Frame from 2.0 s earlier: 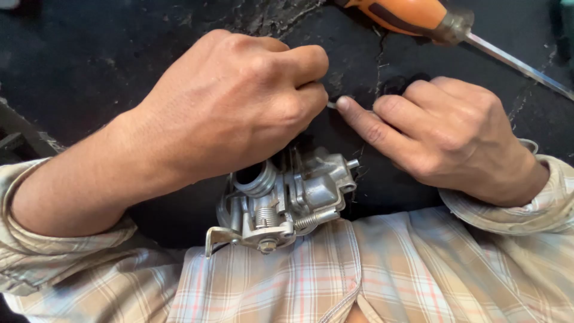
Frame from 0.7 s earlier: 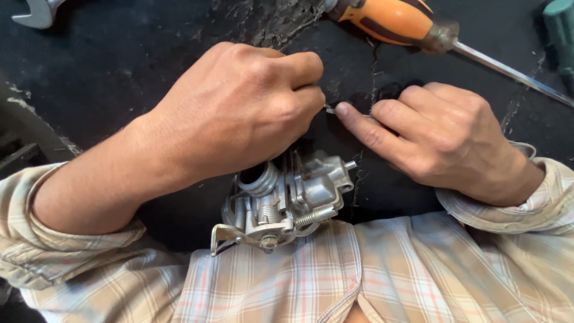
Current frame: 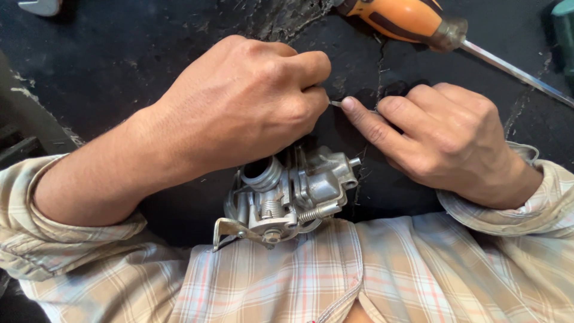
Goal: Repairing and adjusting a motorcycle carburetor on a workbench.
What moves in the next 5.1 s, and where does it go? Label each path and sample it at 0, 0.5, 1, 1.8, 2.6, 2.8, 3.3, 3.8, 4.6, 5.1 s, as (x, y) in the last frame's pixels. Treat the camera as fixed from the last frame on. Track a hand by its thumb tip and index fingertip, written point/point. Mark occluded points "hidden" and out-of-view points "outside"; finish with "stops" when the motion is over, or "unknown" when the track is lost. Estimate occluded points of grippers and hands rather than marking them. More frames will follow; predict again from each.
small red-handled flat screwdriver: (373, 111) (371, 110) (371, 110) (371, 111) (405, 95) (421, 84) (421, 84) (421, 84) (421, 84) (423, 77)
small metal screw: (332, 102) (330, 103) hidden hidden (366, 138) (367, 141) (382, 149) (373, 161) (350, 197) (342, 187)
left hand: (302, 104)/(287, 103) (303, 105)/(288, 104) (301, 103)/(289, 101) (305, 101)/(293, 99) (344, 139)/(340, 127) (355, 149)/(350, 133) (363, 158)/(359, 142) (367, 166)/(366, 143) (325, 126)/(323, 76) (326, 145)/(306, 78)
right hand: (379, 124)/(347, 102) (380, 119)/(346, 100) (379, 120)/(345, 101) (379, 120)/(345, 103) (389, 112)/(400, 111) (360, 138)/(383, 127) (419, 123)/(392, 114) (377, 160)/(378, 123) (354, 193)/(349, 199) (401, 131)/(414, 105)

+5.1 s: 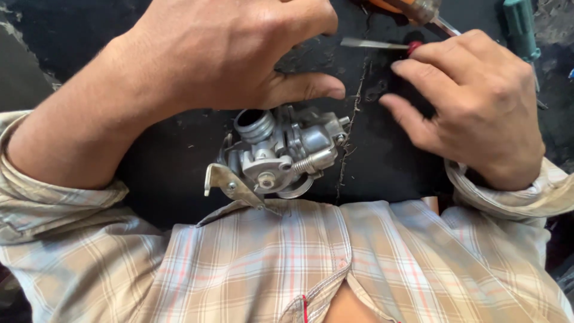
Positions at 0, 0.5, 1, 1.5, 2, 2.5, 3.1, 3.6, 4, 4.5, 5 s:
silver metal carburetor: (278, 153) (284, 156) (268, 170) (266, 158) (264, 153) (276, 150) (278, 142) (277, 149) (291, 144) (304, 112) (315, 123)
small red-handled flat screwdriver: (407, 48) (414, 60) (434, 122) (458, 198) (435, 191) (409, 203) (395, 193) (418, 189) (402, 193) (429, 125) (429, 97)
left hand: (326, 95)/(311, 30) (289, 207)/(336, 127) (327, 148)/(319, 138) (330, 135)/(320, 134) (329, 130)/(320, 127) (341, 103)/(324, 118) (329, 102)/(329, 112) (327, 109)/(330, 110) (258, 184)/(319, 92) (311, 189)/(269, 84) (353, 186)/(284, 45)
right hand: (389, 98)/(402, 67) (425, 74)/(439, 63) unknown

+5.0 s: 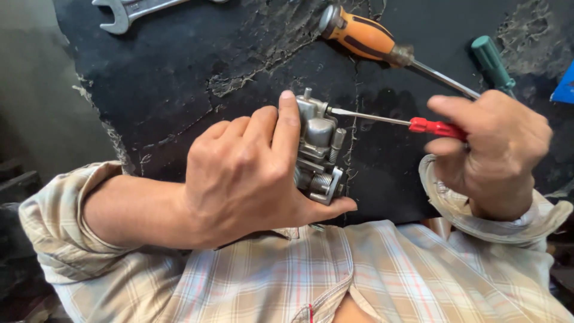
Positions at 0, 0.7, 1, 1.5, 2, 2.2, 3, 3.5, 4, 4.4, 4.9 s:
silver metal carburetor: (316, 151) (316, 149) (317, 150) (320, 150) (322, 151) (323, 154) (326, 158) (333, 156) (332, 157) (332, 158) (326, 165)
small red-handled flat screwdriver: (414, 125) (410, 123) (409, 125) (411, 126) (414, 130) (417, 129) (413, 117) (405, 117) (417, 125) (400, 126) (409, 124)
left hand: (350, 203)/(285, 95) (358, 198)/(282, 95) (361, 197)/(283, 95) (363, 196)/(285, 94) (366, 204)/(286, 96) (365, 227)/(288, 97) (350, 200)/(305, 97) (358, 196)/(311, 98) (340, 185)/(310, 99) (340, 184)/(311, 99) (330, 199)/(311, 88)
right hand: (421, 135)/(443, 108) (404, 145)/(447, 108) (408, 133)/(437, 107) (407, 130)/(436, 113) (418, 133)/(435, 129) (418, 132)/(439, 126) (408, 122)/(420, 102) (398, 124)/(415, 106) (402, 126)/(424, 112) (401, 125)/(407, 115) (403, 121)/(416, 116)

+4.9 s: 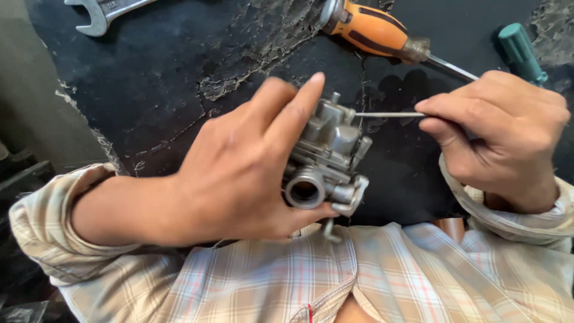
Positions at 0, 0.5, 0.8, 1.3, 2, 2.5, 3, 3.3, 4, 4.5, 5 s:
silver metal carburetor: (325, 160) (330, 159) (328, 164) (328, 162) (333, 163) (334, 163) (333, 164) (335, 163) (343, 162) (347, 159) (347, 159)
small red-handled flat screwdriver: (420, 115) (488, 120) (502, 186) (454, 180) (450, 197) (464, 194) (450, 185) (462, 168) (487, 158) (449, 182) (469, 155)
left hand: (328, 195)/(308, 75) (309, 201)/(328, 96) (299, 199)/(339, 110) (301, 197)/(340, 106) (304, 201)/(349, 114) (309, 200)/(350, 114) (305, 200)/(349, 115) (303, 199)/(352, 116) (307, 196)/(361, 109) stops
right hand: (413, 111)/(428, 106) (493, 142)/(506, 116) (497, 208)/(539, 177) (461, 221)/(478, 179) (458, 245)/(473, 203) (464, 225)/(478, 202) (481, 199)/(483, 178) (468, 183)/(480, 168) (479, 170)/(479, 156) (480, 197)/(483, 171) (483, 180)/(483, 161)

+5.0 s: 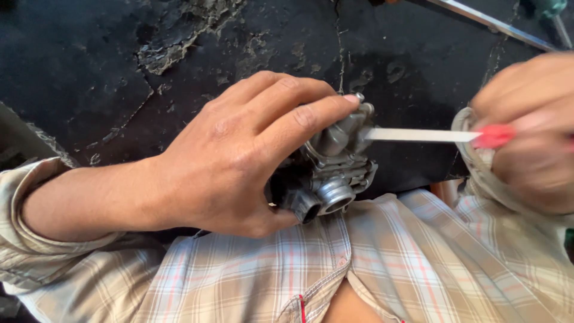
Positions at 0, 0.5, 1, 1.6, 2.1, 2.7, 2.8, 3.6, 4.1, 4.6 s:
silver metal carburetor: (335, 161) (328, 157) (331, 158) (338, 155) (341, 163) (341, 167) (342, 167) (329, 167) (320, 154) (319, 159)
small red-handled flat screwdriver: (483, 136) (508, 109) (456, 121) (441, 91) (457, 113) (457, 146) (482, 134) (476, 146) (466, 142) (430, 199)
left hand: (295, 201)/(352, 101) (302, 198)/(344, 85) (317, 202)/(345, 81) (317, 204)/(352, 76) (317, 213)/(356, 90) (295, 202)/(364, 98) (296, 201)/(366, 103) (292, 199)/(361, 97) (284, 194)/(341, 89) (280, 201)/(341, 114)
right hand: (497, 164)/(500, 144) (508, 103)/(511, 107) (518, 111)/(494, 100) (488, 68)/(478, 73) (485, 114)/(491, 88) (476, 157)/(497, 123) (475, 158)/(499, 127) (499, 158)/(510, 138) (488, 150)/(510, 134) (425, 228)/(476, 219)

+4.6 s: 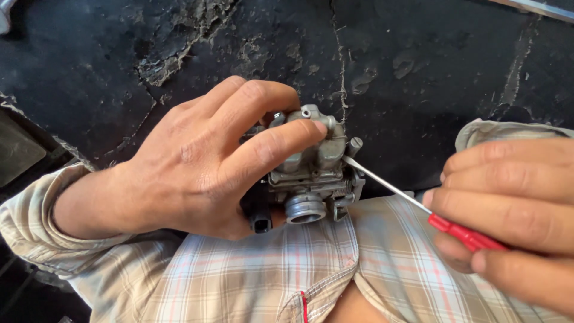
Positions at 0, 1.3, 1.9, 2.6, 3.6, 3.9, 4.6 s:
silver metal carburetor: (307, 173) (307, 170) (306, 168) (306, 169) (310, 183) (305, 184) (311, 200)
small red-handled flat screwdriver: (436, 220) (427, 215) (411, 218) (414, 220) (441, 214) (443, 203) (380, 158)
left hand: (272, 211)/(322, 129) (283, 211)/(309, 107) (282, 208)/(308, 103) (286, 210)/(308, 103) (288, 220)/(296, 109) (284, 222)/(291, 115) (278, 227)/(290, 143)
right hand: (429, 252)/(488, 250) (415, 240)/(476, 258) (396, 223)/(450, 242) (398, 227)/(450, 250) (428, 240)/(494, 250) (432, 227)/(496, 242) (374, 183)/(417, 189)

